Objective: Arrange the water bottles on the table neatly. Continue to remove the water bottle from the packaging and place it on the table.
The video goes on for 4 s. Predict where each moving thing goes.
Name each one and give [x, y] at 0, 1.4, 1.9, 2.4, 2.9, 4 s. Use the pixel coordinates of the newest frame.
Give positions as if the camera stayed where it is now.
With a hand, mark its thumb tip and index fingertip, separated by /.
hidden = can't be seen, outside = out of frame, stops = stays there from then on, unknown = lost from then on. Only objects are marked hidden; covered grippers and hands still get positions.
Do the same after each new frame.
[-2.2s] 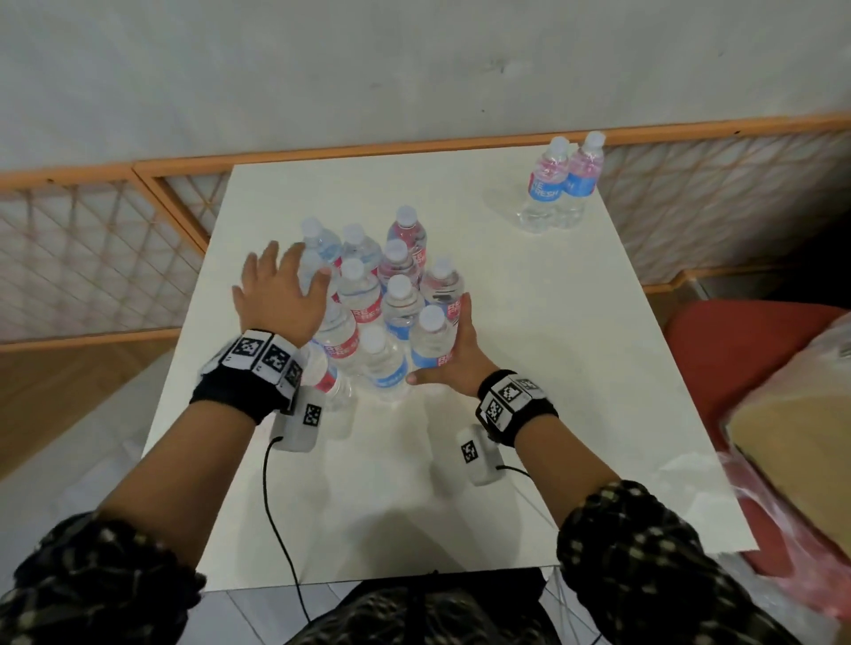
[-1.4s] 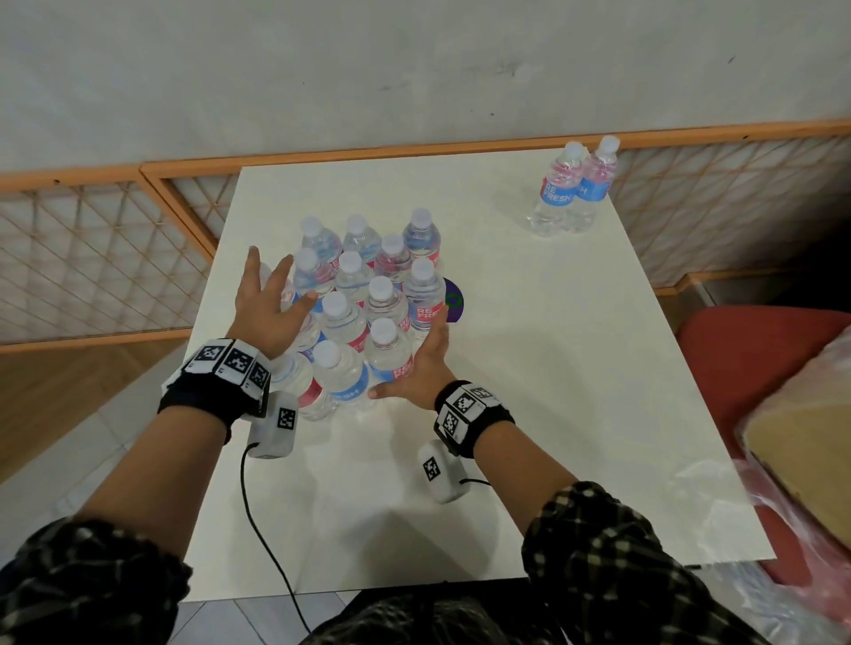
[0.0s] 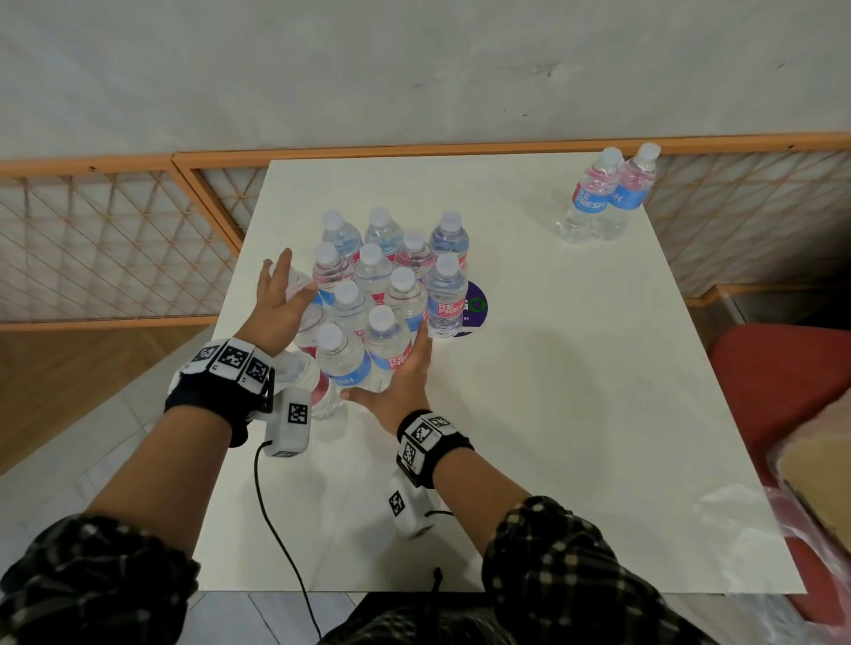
small clear water bottle: hidden hidden hidden outside outside [849, 395]
clear plastic bottle packaging with cardboard base: [818, 479] [818, 479] outside outside stops
left hand: [313, 287]/[289, 250] outside outside outside outside outside/[832, 357]
right hand: [340, 391]/[420, 320] outside outside outside outside outside

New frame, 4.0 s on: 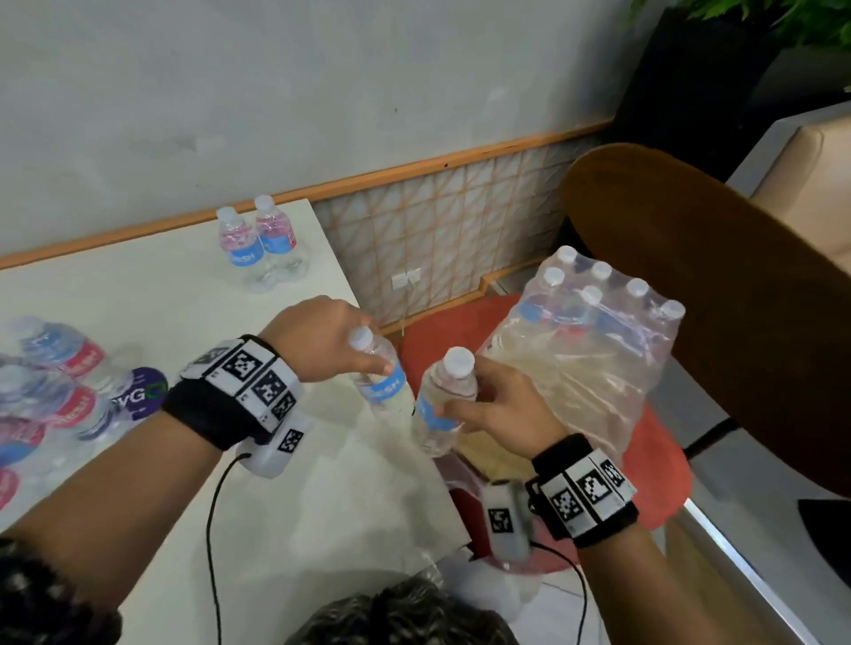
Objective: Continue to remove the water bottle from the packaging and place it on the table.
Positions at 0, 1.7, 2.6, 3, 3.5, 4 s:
small clear water bottle: [380, 375] [359, 380] [366, 376] [365, 381] [358, 366] [358, 366]
small clear water bottle: hidden [512, 393] [332, 421] [330, 425] [328, 412] [328, 412]
left hand: [396, 366]/[374, 346] [382, 360]/[353, 350] [378, 351]/[371, 336] [372, 351]/[367, 335] [365, 350]/[354, 322] [355, 399]/[352, 330]
right hand: [439, 406]/[440, 368] [490, 396]/[482, 397] [344, 423]/[359, 412] [554, 387]/[553, 344] unknown

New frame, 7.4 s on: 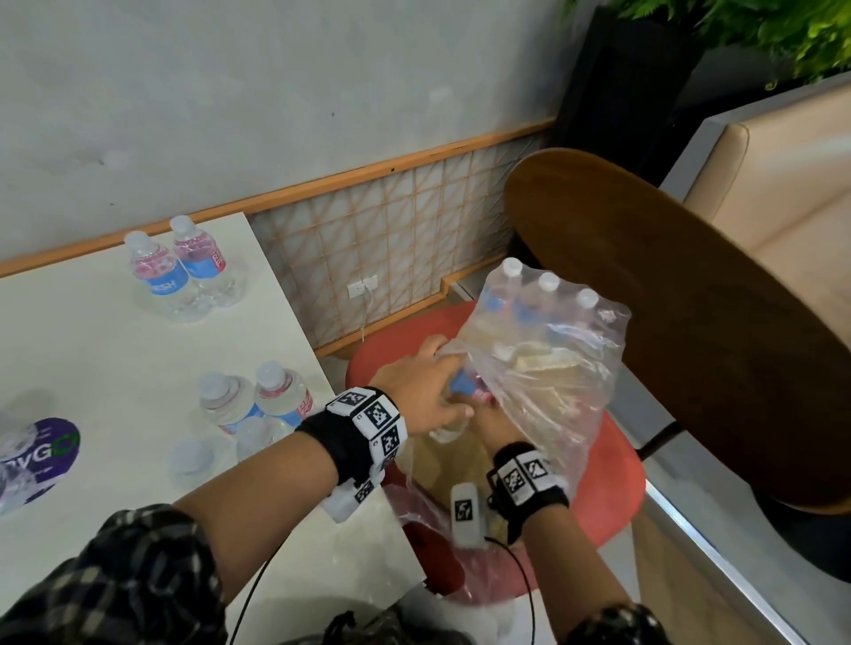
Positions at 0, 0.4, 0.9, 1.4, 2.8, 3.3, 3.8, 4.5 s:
small clear water bottle: [461, 395] [443, 413] [451, 415] [444, 416] [200, 558] hidden hidden hidden
small clear water bottle: hidden hidden hidden hidden [517, 318] [506, 340] [497, 359] [308, 490]
left hand: [473, 410]/[462, 362] [478, 410]/[467, 378] [478, 417]/[460, 390] [476, 417]/[464, 397] [270, 516]/[275, 467] [280, 504]/[277, 466] [279, 505]/[272, 470] [272, 513]/[262, 490]
right hand: [451, 393]/[448, 384] [503, 420]/[507, 382] [539, 390]/[549, 358] [495, 395]/[505, 378] [410, 431]/[420, 434] [523, 384]/[523, 354] [501, 413]/[510, 382] [289, 484]/[297, 464]

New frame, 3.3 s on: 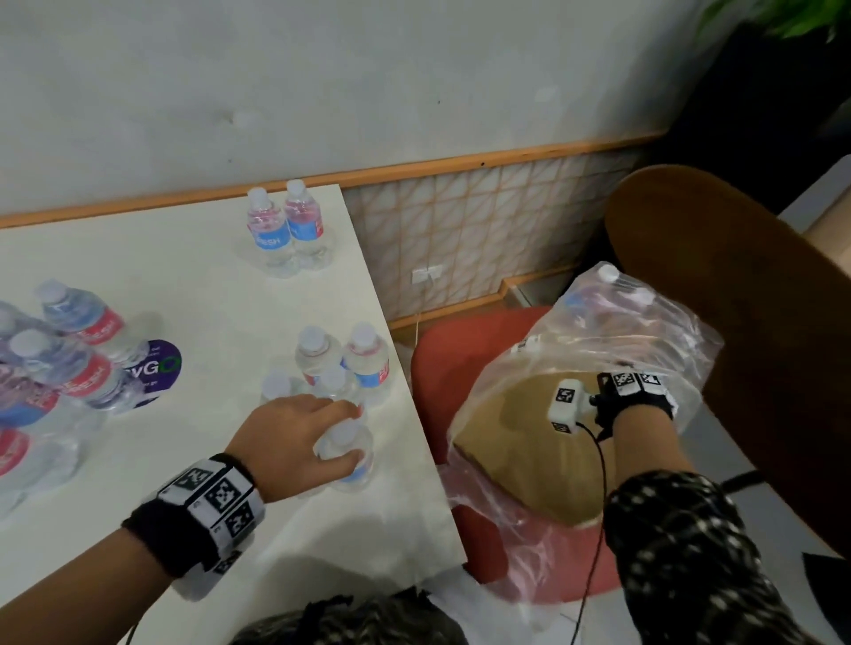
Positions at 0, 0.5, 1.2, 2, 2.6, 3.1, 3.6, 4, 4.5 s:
small clear water bottle: hidden hidden hidden hidden hidden hidden hidden [278, 469] [222, 475]
small clear water bottle: [348, 451] [348, 452] [347, 459] [347, 466] [347, 466] [347, 466] [347, 466] [347, 466] [284, 462]
small clear water bottle: [593, 351] [576, 368] [393, 447] [370, 404] stops
small clear water bottle: [587, 300] [587, 300] [587, 300] [587, 300] [557, 346] [532, 386] [411, 460] [400, 454] [340, 445]
left hand: [360, 457]/[358, 423] [360, 458]/[353, 425] [353, 463]/[343, 442] [363, 457]/[381, 408] [364, 445]/[378, 409] [366, 451]/[379, 412] [355, 466]/[362, 436] [301, 490]/[300, 431] [229, 492]/[241, 421]
right hand: [594, 398]/[598, 369] [568, 422]/[580, 394] [371, 441]/[381, 425] [552, 401]/[564, 396] unknown

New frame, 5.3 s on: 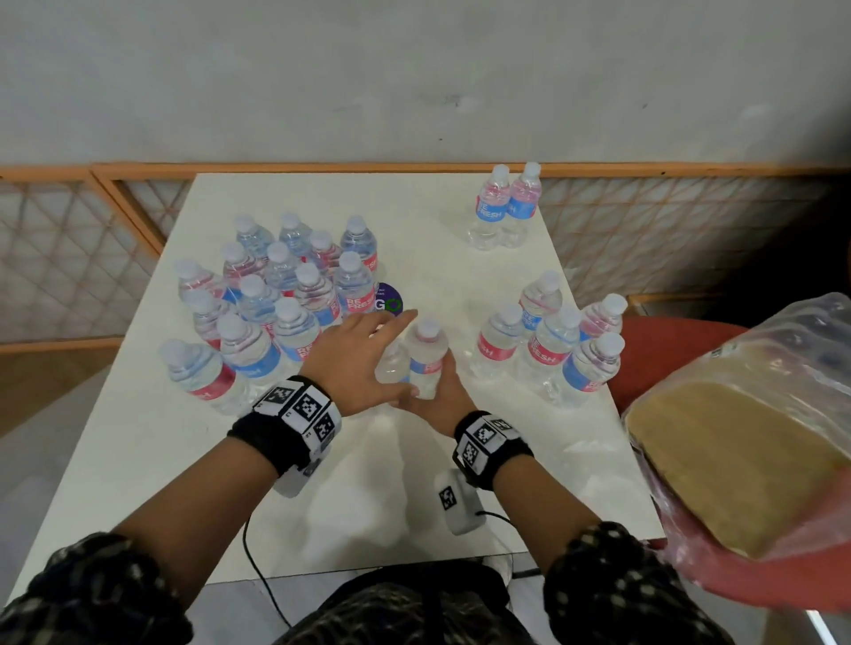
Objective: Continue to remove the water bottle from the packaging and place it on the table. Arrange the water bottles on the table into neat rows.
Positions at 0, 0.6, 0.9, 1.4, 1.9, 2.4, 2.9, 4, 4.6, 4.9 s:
small clear water bottle: [598, 322] [598, 322] [598, 322] [558, 307] [464, 287] [408, 280] [403, 285] [403, 293] stops
small clear water bottle: [539, 303] [539, 303] [539, 303] [518, 285] [429, 270] [382, 255] stops
small clear water bottle: [552, 340] [552, 340] [556, 336] [514, 333] hidden hidden hidden hidden hidden hidden
small clear water bottle: [500, 336] [500, 336] [494, 343] [485, 355] [419, 359] hidden hidden hidden hidden hidden
small clear water bottle: [378, 383] [296, 371] [296, 371] [296, 371] [296, 371] hidden hidden hidden hidden hidden
small clear water bottle: [392, 366] [336, 349] [336, 349] [336, 349] [336, 349] hidden hidden hidden hidden hidden
small clear water bottle: [589, 366] [589, 366] [589, 366] [552, 356] [469, 329] [420, 323] [409, 336] [399, 351] [392, 349] hidden
small clear water bottle: [425, 355] [367, 320] [367, 320] [367, 320] [367, 320] hidden hidden hidden hidden hidden
left hand: [414, 389]/[409, 310] [514, 349]/[499, 293] [590, 337]/[565, 278] [548, 330]/[542, 299] [451, 315]/[446, 266] [400, 327]/[395, 288] [397, 329]/[388, 284] [408, 341]/[408, 307] [401, 331]/[378, 304] [386, 347]/[376, 312]
right hand: [387, 404]/[423, 347] [489, 396]/[488, 386] [625, 361]/[618, 373] [581, 302]/[533, 332] [485, 272]/[449, 308] [433, 276]/[393, 309] [417, 283]/[393, 315] [632, 375]/[666, 391] [391, 371]/[398, 331] [377, 371]/[407, 320]

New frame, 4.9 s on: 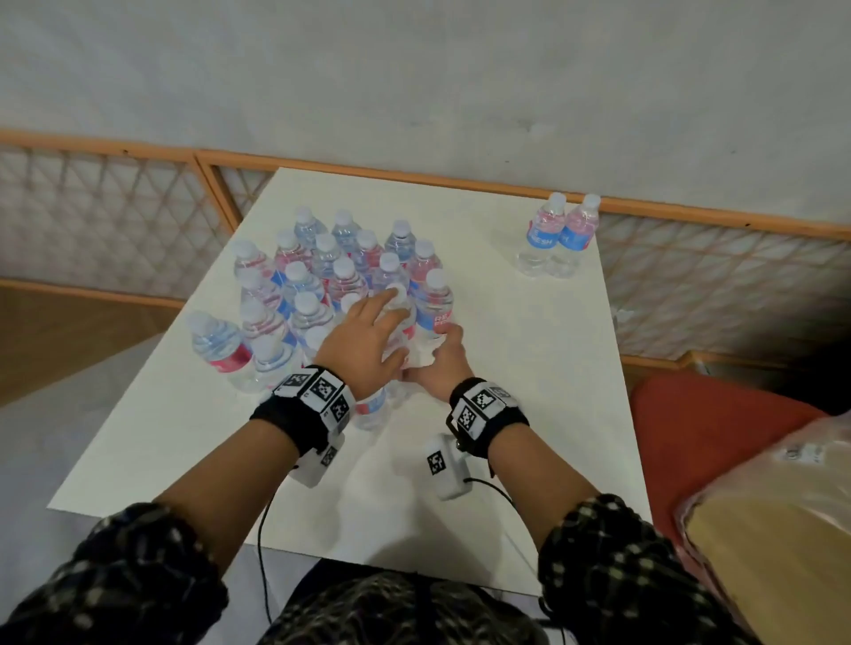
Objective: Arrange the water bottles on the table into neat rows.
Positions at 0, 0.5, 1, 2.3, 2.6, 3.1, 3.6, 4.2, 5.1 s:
small clear water bottle: [433, 303] [434, 302] [459, 333] [551, 322] [560, 299] [552, 300] [551, 291] [541, 288] [486, 244]
small clear water bottle: hidden hidden [404, 320] [503, 295] [510, 259] [515, 238] [515, 230] stops
left hand: [405, 351]/[404, 316] [405, 344]/[406, 303] [401, 313]/[404, 279] [513, 282]/[507, 262] [524, 244]/[504, 228] [520, 242]/[506, 216] [511, 237]/[508, 208] [506, 240]/[507, 213] [493, 226]/[482, 218]
right hand: [394, 373]/[434, 330] [412, 318]/[436, 280] [475, 316]/[470, 295] [567, 301]/[570, 285] [573, 282]/[578, 264] [536, 315]/[557, 304] [539, 307]/[557, 298] [527, 303]/[549, 293] [473, 308]/[496, 281]

